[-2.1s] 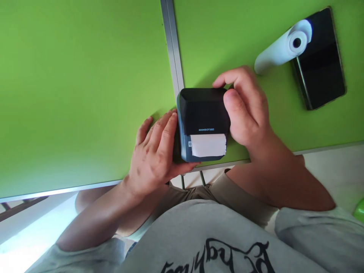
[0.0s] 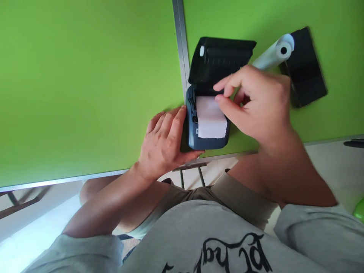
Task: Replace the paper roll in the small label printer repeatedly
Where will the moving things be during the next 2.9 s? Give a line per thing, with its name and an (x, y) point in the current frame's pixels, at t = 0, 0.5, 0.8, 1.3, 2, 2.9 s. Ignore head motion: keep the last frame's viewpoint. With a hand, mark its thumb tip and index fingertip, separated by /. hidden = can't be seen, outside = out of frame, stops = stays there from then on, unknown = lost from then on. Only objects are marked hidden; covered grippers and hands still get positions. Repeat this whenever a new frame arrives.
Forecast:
thin paper roll with wide black core: (210, 110) (209, 110) (218, 107) (268, 67) (250, 64) (244, 66)
right hand: (218, 97)/(226, 100) (208, 110)/(207, 103) (220, 112)/(210, 102) (241, 76)/(256, 76) (238, 75)/(249, 52) (256, 73)/(275, 48)

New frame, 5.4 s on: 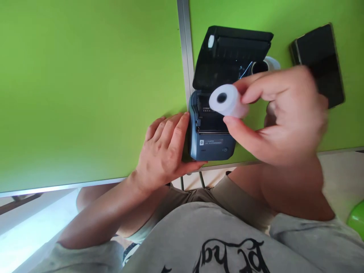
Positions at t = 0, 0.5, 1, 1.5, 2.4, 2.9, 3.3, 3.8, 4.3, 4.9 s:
thick paper roll with narrow core: (229, 102) (225, 104) (213, 112) (217, 123) (217, 128) (218, 140) stops
left hand: (209, 164)/(189, 115) (207, 161)/(190, 115) (207, 161)/(190, 116) (203, 160)/(210, 130) (201, 159)/(209, 136) (202, 157)/(210, 131) (201, 157)/(210, 123) (202, 156)/(207, 125) (204, 157)/(202, 119) (206, 159)/(197, 110)
right hand: (227, 118)/(227, 111) (231, 111)/(225, 113) (222, 112)/(221, 122) (222, 139)/(230, 149) (282, 73)/(273, 90) unknown

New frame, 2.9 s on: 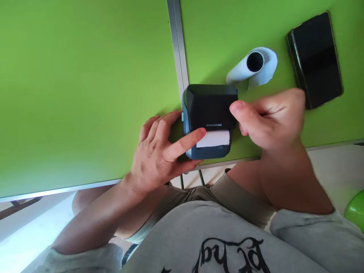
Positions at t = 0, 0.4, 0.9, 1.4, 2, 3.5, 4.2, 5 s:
thick paper roll with narrow core: (213, 138) (213, 138) (213, 138) (213, 138) (213, 138) (213, 138) (205, 118) outside
left hand: (198, 156)/(204, 129) (198, 156)/(203, 120) (198, 155)/(200, 122) (200, 156)/(196, 117) (202, 158)/(189, 107) (203, 160)/(188, 111) (201, 157)/(186, 109) (203, 158)/(183, 114)

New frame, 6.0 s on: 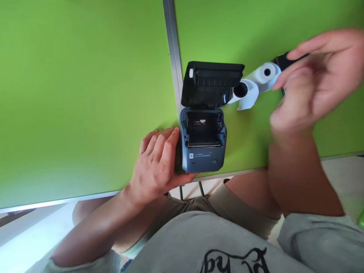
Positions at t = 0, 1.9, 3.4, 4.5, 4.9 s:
thin paper roll with wide black core: (239, 92) (237, 117) (204, 137) (207, 154) (207, 155)
left hand: (200, 173)/(182, 130) (201, 174)/(183, 128) (194, 169)/(201, 150) (192, 167)/(204, 150) (195, 167)/(196, 136)
right hand: (287, 78)/(286, 48) (221, 131)/(227, 116) (229, 115)/(232, 112) (217, 117)/(218, 105) (203, 135)/(209, 117)

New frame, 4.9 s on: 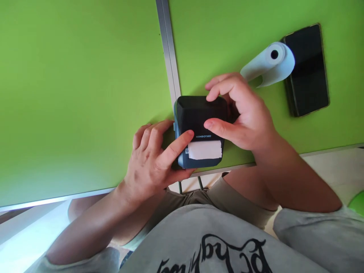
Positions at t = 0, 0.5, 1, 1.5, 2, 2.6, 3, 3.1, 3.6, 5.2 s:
left hand: (192, 163)/(193, 129) (194, 162)/(184, 121) (189, 159)/(194, 131) (190, 160)/(194, 131) (192, 161)/(191, 126) (196, 166)/(177, 119) (197, 166)/(179, 119) (197, 166)/(178, 120) (196, 167)/(183, 123) (197, 170)/(181, 124)
right hand: (201, 127)/(208, 107) (202, 123)/(205, 103) (202, 122)/(205, 102) (201, 127)/(204, 103) (202, 126)/(203, 107) (202, 126)/(203, 105) (204, 125)/(203, 106) (204, 123)/(203, 106) (222, 113)/(207, 100) (215, 103)/(228, 96)

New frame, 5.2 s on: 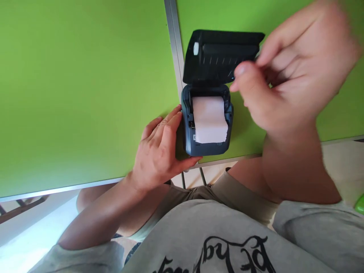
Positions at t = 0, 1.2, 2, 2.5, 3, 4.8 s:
thin paper roll with wide black core: (209, 113) hidden (247, 78) (245, 79) (246, 72) (246, 72)

